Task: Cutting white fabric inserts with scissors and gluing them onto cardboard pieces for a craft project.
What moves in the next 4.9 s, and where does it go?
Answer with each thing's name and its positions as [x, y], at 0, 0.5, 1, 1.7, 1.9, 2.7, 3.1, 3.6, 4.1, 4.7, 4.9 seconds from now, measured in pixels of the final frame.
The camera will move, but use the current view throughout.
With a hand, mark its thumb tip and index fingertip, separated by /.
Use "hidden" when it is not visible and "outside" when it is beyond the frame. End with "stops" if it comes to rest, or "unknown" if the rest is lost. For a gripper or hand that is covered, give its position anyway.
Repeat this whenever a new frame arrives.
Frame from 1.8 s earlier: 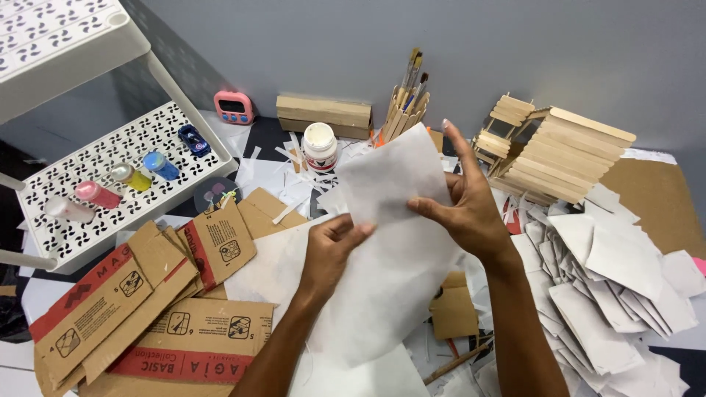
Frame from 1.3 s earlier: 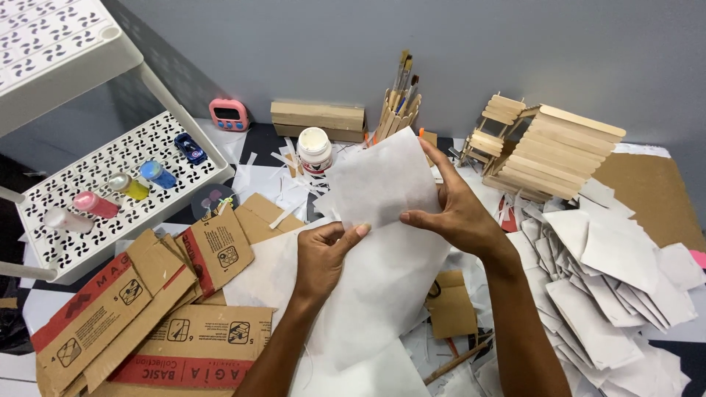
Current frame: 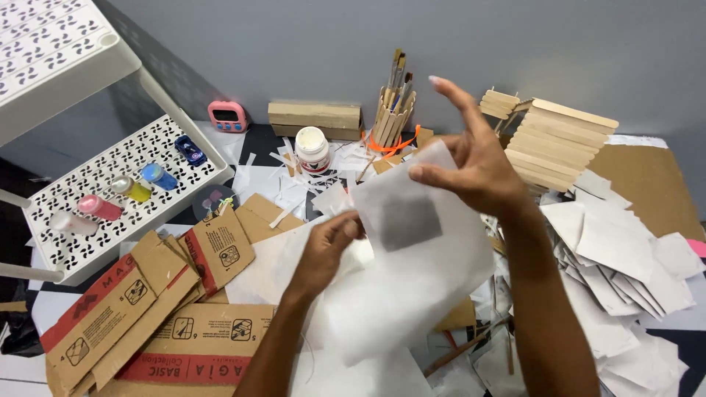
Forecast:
cardboard piece covered in white fabric: [404, 214] [378, 233] [388, 241] [368, 190] [360, 191] [354, 208] [368, 216] [373, 216] [384, 222] [397, 232] [401, 240]
thin white fabric sheet: [410, 270] [419, 265] [432, 274] [388, 155] [379, 154] [367, 173] [397, 176] [400, 176] [415, 181] [445, 188] [463, 187]
black-handled scissors: hidden hidden [401, 296] [398, 268] [402, 270] [434, 291] [440, 281] [438, 278] [438, 273] [445, 260] [448, 251]
left hand: [358, 222]/[374, 219] [349, 216]/[338, 204] [365, 228]/[379, 218] [362, 209]/[345, 170] [356, 211]/[337, 175] [356, 230]/[328, 196] [371, 239]/[347, 203] [377, 238]/[354, 202] [386, 249]/[364, 210] [399, 259]/[381, 218] [399, 267]/[386, 224]
right hand: [416, 181]/[439, 84] [348, 198]/[302, 116] [354, 186]/[330, 108] [410, 289]/[407, 269] [413, 298]/[413, 265] [453, 330]/[451, 270] [455, 313]/[459, 259] [443, 308]/[462, 259] [440, 299]/[461, 253] [445, 288]/[469, 249] [450, 279]/[475, 240]

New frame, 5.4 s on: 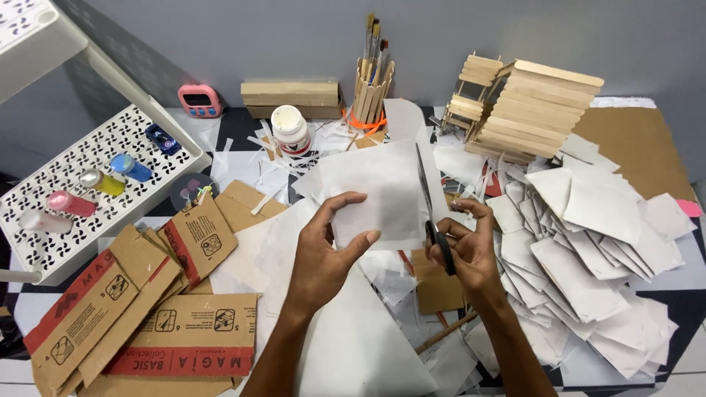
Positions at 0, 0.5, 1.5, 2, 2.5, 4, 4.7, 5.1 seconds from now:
cardboard piece covered in white fabric: [376, 211] [383, 219] [383, 227] [374, 207] [315, 195] [346, 216] [362, 220] [363, 218]
thin white fabric sheet: [414, 138] [424, 151] [411, 184] stops
black-handled scissors: [430, 217] [435, 211] [444, 201] [451, 190] [407, 259] [392, 250] [402, 240] [416, 228]
left hand: [373, 237]/[358, 195] [379, 244]/[370, 201] [351, 258]/[359, 215] [368, 244]/[340, 204] [328, 219]/[307, 196] [367, 232]/[339, 202] [382, 245]/[360, 216] [383, 250]/[363, 219]
right hand: [435, 246]/[458, 203] [438, 240]/[464, 200] [415, 242]/[448, 182] [410, 218]/[455, 178] [400, 292]/[408, 233] [382, 282]/[403, 229] [391, 268]/[419, 214] [401, 255]/[439, 196]

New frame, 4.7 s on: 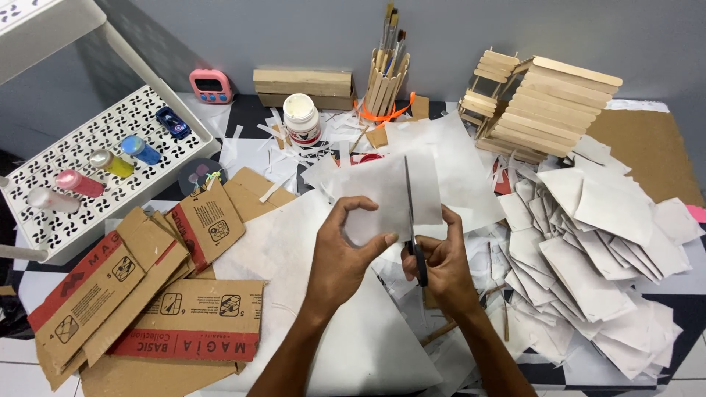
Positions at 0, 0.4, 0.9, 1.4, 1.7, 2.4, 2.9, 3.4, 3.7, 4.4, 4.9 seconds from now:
cardboard piece covered in white fabric: [375, 210] [376, 207] [395, 224] [386, 183] [352, 193] [341, 173] [339, 173] [345, 177] [352, 178] [370, 176] [378, 182]
black-handled scissors: [413, 232] [428, 221] [460, 176] [471, 172] [438, 181] [393, 242] [394, 239] [399, 238] [405, 234] [415, 229] [424, 218]
left hand: [395, 235]/[374, 205] [395, 240]/[376, 209] [388, 274]/[388, 238] [354, 222]/[302, 183] [397, 247]/[377, 200] [378, 198]/[370, 178] [385, 204]/[382, 187] [387, 203]/[381, 184] [393, 206]/[385, 185] [405, 215]/[400, 193] [410, 217]/[411, 201]
right hand: [401, 259]/[430, 207] [412, 246]/[452, 189] [426, 212]/[471, 149] [432, 203]/[470, 159] [399, 207]/[432, 171] [376, 271]/[397, 209] [375, 268]/[408, 203] [378, 272]/[412, 209] [385, 268]/[416, 203] [396, 261]/[433, 199] [407, 246]/[445, 189]

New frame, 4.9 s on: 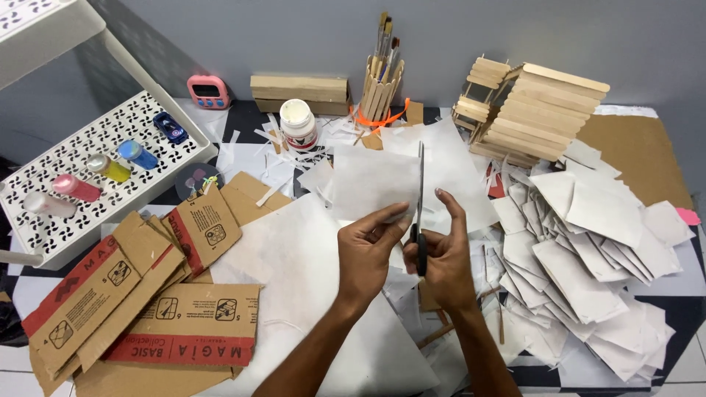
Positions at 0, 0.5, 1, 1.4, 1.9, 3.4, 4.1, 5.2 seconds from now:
cardboard piece covered in white fabric: [374, 185] [379, 186] [388, 168] [355, 166] [355, 171] [349, 167] [368, 178] [373, 181]
black-handled scissors: [419, 221] [456, 164] [460, 168] [405, 208] [392, 238] [389, 235] [401, 229] [428, 203]
left hand: [405, 219]/[406, 204] [403, 233]/[413, 219] [387, 225]/[393, 210] [371, 208]/[365, 201] [377, 207]/[371, 208] [374, 211]/[363, 206] [390, 219]/[377, 210] [393, 216]/[382, 208]
right hand: [402, 248]/[439, 192] [425, 195]/[483, 137] [419, 198]/[469, 149] [410, 244]/[420, 178] [381, 267]/[411, 196] [371, 272]/[408, 201] [382, 259]/[421, 195] [406, 222]/[458, 173]

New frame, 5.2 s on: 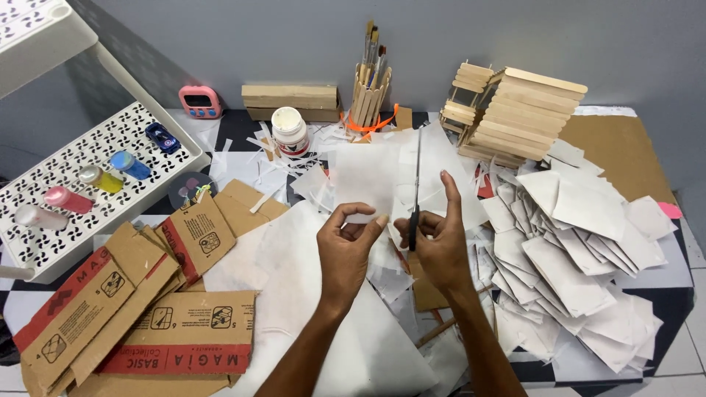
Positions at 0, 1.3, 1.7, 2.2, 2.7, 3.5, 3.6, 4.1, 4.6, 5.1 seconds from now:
cardboard piece covered in white fabric: [363, 184] [341, 173] [346, 172] [354, 176] [356, 176] [376, 191] [379, 189] [375, 190] [376, 195] [394, 196]
black-handled scissors: [416, 204] [384, 242] [386, 247] [382, 250] [386, 260] [394, 250] stops
left hand: [383, 218]/[372, 210] [356, 204]/[349, 194] [359, 206]/[351, 195] [363, 203]/[361, 195] [363, 206]/[361, 195] [367, 224]/[372, 211] [367, 220]/[363, 203] [343, 198]/[350, 209] [346, 196]/[351, 202] [376, 213]/[366, 192]
right hand: [396, 224]/[445, 174] [399, 275]/[392, 245] [394, 268]/[391, 242] [385, 273]/[384, 245] [396, 274]/[386, 238] [413, 180]/[438, 162] [417, 179]/[446, 161] [412, 180]/[439, 161] [414, 184]/[441, 176] [422, 183]/[447, 176]

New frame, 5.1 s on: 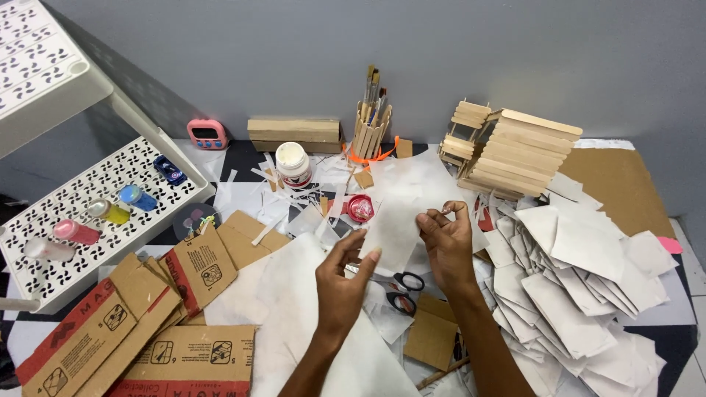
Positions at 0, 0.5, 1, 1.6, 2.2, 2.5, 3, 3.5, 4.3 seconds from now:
cardboard piece covered in white fabric: [394, 234] [395, 237] [395, 236] [374, 271] [393, 245] [386, 228] [370, 218] [380, 245] [582, 243]
left hand: [376, 253]/[366, 231] [383, 258]/[372, 234] [379, 257]/[373, 235] [363, 242]/[366, 257] [375, 245]/[383, 249] [377, 249]/[376, 252] [369, 246]/[370, 259] [360, 236]/[363, 230] [546, 232]/[539, 211]
right hand: [422, 220]/[447, 212] [420, 219]/[445, 212] [418, 220]/[444, 212] [393, 245]/[417, 224] [418, 221]/[446, 209] [419, 217]/[446, 205] [401, 242]/[426, 215] [413, 243]/[430, 212] [612, 262]/[678, 277]

